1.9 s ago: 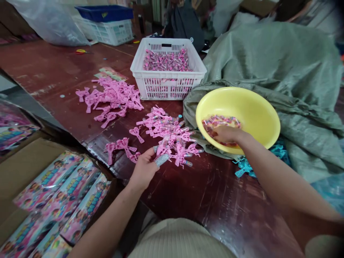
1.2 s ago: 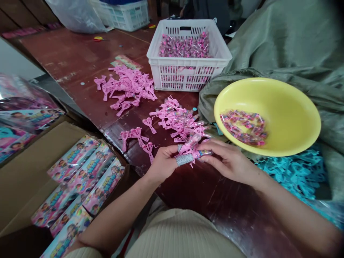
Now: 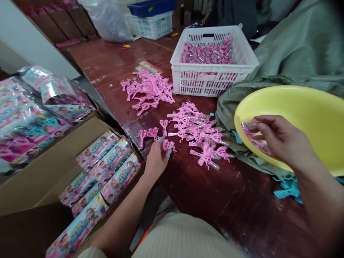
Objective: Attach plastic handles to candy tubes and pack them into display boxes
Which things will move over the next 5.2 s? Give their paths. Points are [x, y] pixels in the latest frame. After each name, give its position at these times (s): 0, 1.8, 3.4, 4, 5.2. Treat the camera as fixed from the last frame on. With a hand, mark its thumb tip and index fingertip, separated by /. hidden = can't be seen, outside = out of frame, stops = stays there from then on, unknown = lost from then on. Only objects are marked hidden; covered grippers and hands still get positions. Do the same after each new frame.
pink plastic handle: [168, 145] [194, 150] [206, 155] [206, 155] hidden
pink plastic handle: [164, 126] [164, 126] [171, 117] [187, 132] [212, 155]
clear candy tube: hidden hidden [265, 130] [237, 139] [224, 154]
left hand: [168, 152]/[167, 143] [203, 158]/[197, 155] [176, 122]/[170, 117] [184, 136]/[186, 135] [199, 157]/[211, 153]

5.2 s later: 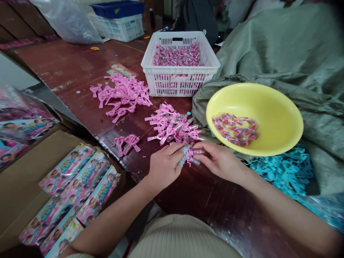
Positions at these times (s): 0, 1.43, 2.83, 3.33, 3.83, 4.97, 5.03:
clear candy tube: [197, 152] [180, 149] hidden hidden hidden hidden hidden
left hand: [177, 158]/[187, 153] [185, 157]/[183, 157] unknown
right hand: [195, 157]/[192, 150] [196, 160]/[187, 153] [225, 123]/[223, 118] [192, 159]/[187, 150] [189, 157]/[191, 154] unknown

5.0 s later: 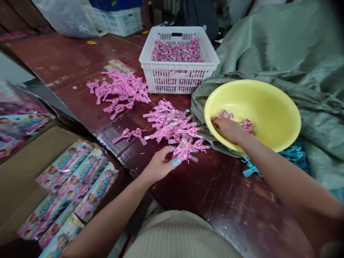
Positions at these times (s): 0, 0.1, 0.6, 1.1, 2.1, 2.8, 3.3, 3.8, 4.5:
pink plastic handle: [139, 135] [139, 135] [139, 135] [139, 135] [138, 134] [181, 156] [185, 154] [172, 148] [182, 155]
clear candy tube: hidden [215, 121] [196, 155] [191, 158] [193, 160] hidden hidden hidden hidden
left hand: [182, 158]/[179, 156] [183, 159]/[180, 155] [186, 161]/[185, 156] [181, 161]/[180, 157] [138, 136]/[132, 127] [178, 161]/[179, 166] [177, 161]/[183, 158] [182, 155]/[177, 143] [188, 163]/[186, 156]

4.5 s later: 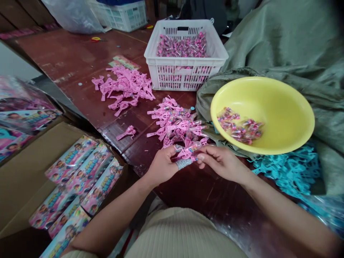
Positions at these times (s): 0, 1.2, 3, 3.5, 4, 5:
pink plastic handle: [187, 153] [167, 150] hidden hidden hidden hidden
pink plastic handle: [127, 133] [126, 130] hidden hidden [191, 149] hidden
left hand: [194, 162]/[191, 154] [127, 133]/[125, 125] unknown
right hand: [198, 157]/[197, 160] [231, 129]/[235, 129] [238, 122]/[238, 117] [200, 158]/[195, 151] [203, 156]/[201, 150] [238, 127]/[233, 122]

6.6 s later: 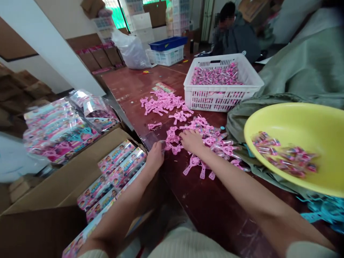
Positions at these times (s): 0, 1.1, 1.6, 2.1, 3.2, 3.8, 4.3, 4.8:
pink plastic handle: hidden [213, 166] [223, 168] [236, 171] [222, 170] [233, 174] [221, 160] hidden
clear candy tube: hidden hidden hidden [258, 179] [237, 179] [244, 179] hidden hidden
left hand: [160, 153]/[164, 148] [200, 169]/[206, 168] unknown
right hand: [181, 140]/[181, 137] [240, 151]/[236, 156] [284, 139]/[280, 133] [250, 184]/[246, 176] [238, 184]/[232, 173] [248, 183]/[241, 167] [291, 154]/[287, 156] [300, 153]/[293, 144]

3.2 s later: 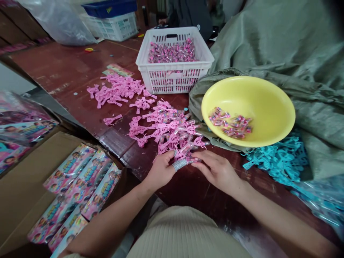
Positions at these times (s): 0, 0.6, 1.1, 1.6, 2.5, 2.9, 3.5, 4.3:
pink plastic handle: [182, 154] [191, 155] [183, 144] hidden hidden hidden hidden hidden
pink plastic handle: [143, 141] [143, 141] [143, 141] [141, 141] [178, 156] [184, 153] [181, 151] [185, 154]
clear candy tube: hidden hidden hidden [235, 122] [185, 154] [192, 152] hidden hidden
left hand: [187, 160]/[184, 163] [188, 163]/[190, 162] [182, 133]/[181, 133] [134, 148]/[140, 142] [168, 163]/[181, 160] [171, 160]/[180, 157] [177, 156]/[182, 158] [188, 161]/[186, 163]
right hand: [196, 164]/[191, 155] [203, 161]/[197, 148] [235, 124]/[233, 126] [240, 122]/[236, 115] [188, 159]/[183, 155] [191, 155]/[187, 148] [221, 123]/[217, 122] [198, 162]/[194, 159]

